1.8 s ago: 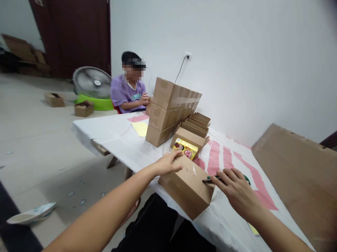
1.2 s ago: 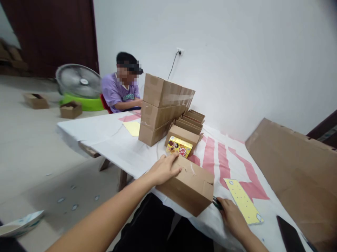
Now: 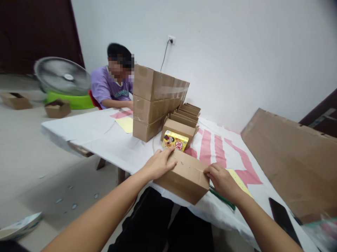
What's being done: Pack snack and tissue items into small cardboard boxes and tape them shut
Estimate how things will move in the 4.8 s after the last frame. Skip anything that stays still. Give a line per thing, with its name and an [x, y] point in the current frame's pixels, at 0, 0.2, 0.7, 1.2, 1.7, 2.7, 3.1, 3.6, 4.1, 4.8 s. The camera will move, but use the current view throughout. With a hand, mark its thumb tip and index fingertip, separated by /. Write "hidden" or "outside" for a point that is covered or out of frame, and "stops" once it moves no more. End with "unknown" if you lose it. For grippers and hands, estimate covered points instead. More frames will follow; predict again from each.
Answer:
green utility knife: [222, 198] [222, 198] [222, 198] [222, 198] [221, 194] [226, 196] [231, 198] stops
blue snack bag: hidden hidden hidden hidden hidden hidden [185, 171] [185, 171] [185, 173] [196, 157]
left hand: [175, 161]/[175, 148] [176, 161]/[175, 148] [176, 160]/[175, 149] [177, 161]/[176, 152] [176, 161]/[176, 152] [160, 176]/[172, 178] [158, 169]/[170, 168] [161, 177]/[169, 166] [156, 170]/[165, 165] [177, 151]/[173, 139]
right hand: [209, 171]/[205, 176] [216, 177]/[210, 178] [225, 217]/[223, 216] [225, 211]/[221, 212] [225, 199]/[222, 196] [205, 201]/[197, 185] [211, 193]/[211, 185] [213, 178]/[207, 180] [202, 178]/[203, 181] [212, 151]/[209, 154]

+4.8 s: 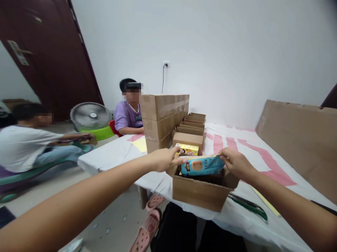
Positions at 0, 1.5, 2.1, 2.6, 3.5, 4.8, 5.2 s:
small cardboard box: [201, 188] [201, 188] [201, 188] [198, 182] [176, 169] [176, 163] [176, 163]
blue snack bag: [202, 166] [211, 136] [277, 208] [223, 214] [197, 205] [209, 199] [178, 185]
left hand: [186, 162]/[182, 151] [201, 131]/[197, 130] [166, 162]/[167, 150] [177, 198]/[179, 165] [162, 175]/[149, 157] [174, 196]/[178, 177] [169, 181]/[166, 175]
right hand: [222, 156]/[219, 159] [211, 141]/[213, 133] [275, 200]/[265, 191] [229, 210]/[222, 198] [205, 205]/[204, 193] [213, 205]/[213, 195] [201, 180]/[198, 168]

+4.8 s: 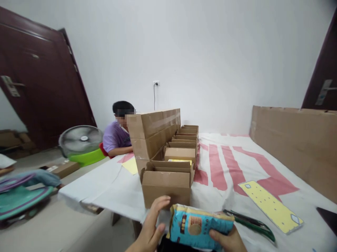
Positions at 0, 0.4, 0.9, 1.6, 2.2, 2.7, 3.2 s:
small cardboard box: [167, 187] [167, 187] [166, 179] [170, 173] [173, 171] stops
blue snack bag: [200, 228] [170, 213] [171, 206] [169, 196] [173, 193] stops
left hand: [164, 227]/[169, 201] [159, 207]/[158, 199] [159, 202]/[158, 199] [158, 189]/[154, 183] [162, 186]/[159, 181] stops
right hand: [210, 232]/[210, 218] [194, 201]/[192, 187] [189, 158]/[193, 148] [188, 158]/[195, 145] [190, 156]/[196, 145] [199, 145]/[199, 142] [195, 146]/[193, 145]

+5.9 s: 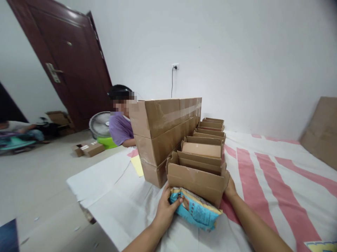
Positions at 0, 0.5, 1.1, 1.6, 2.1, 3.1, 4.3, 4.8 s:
small cardboard box: [197, 180] [189, 178] [193, 173] [193, 173] [193, 173] [193, 173] [190, 171] [188, 171]
blue snack bag: [196, 209] [190, 208] [193, 201] [193, 201] [193, 201] [193, 201] [190, 198] [188, 197]
left hand: [178, 198]/[175, 186] [179, 196]/[174, 186] [182, 189]/[179, 182] [181, 190]/[177, 180] [181, 190]/[177, 180] [181, 189]/[177, 180] [180, 187]/[177, 179] [178, 186]/[175, 180]

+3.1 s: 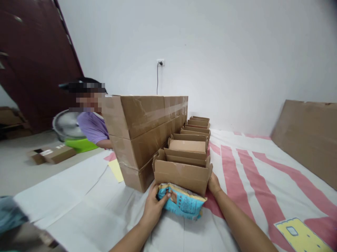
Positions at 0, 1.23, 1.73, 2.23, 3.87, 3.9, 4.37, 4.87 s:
blue snack bag: [182, 202] [179, 199] [177, 198] hidden [175, 197] [175, 197] [176, 196] [178, 197]

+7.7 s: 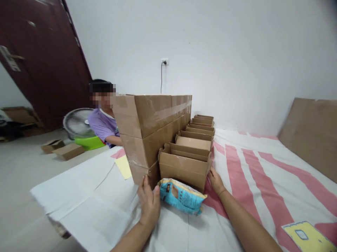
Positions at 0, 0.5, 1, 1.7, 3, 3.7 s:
small cardboard box: [185, 167] [184, 168] [184, 166] [196, 174] [196, 166] [196, 166]
blue snack bag: [182, 197] [182, 197] [183, 196] [187, 200] [196, 188] [195, 187]
left hand: [155, 186]/[147, 175] [164, 185]/[160, 175] [168, 186]/[165, 178] [172, 188]/[171, 180] [174, 192]/[175, 177] [174, 192]/[175, 178]
right hand: [208, 169]/[204, 164] [209, 163]/[202, 164] [208, 168]/[205, 157] [216, 187]/[217, 174] [209, 190]/[207, 192] [209, 191]/[207, 188]

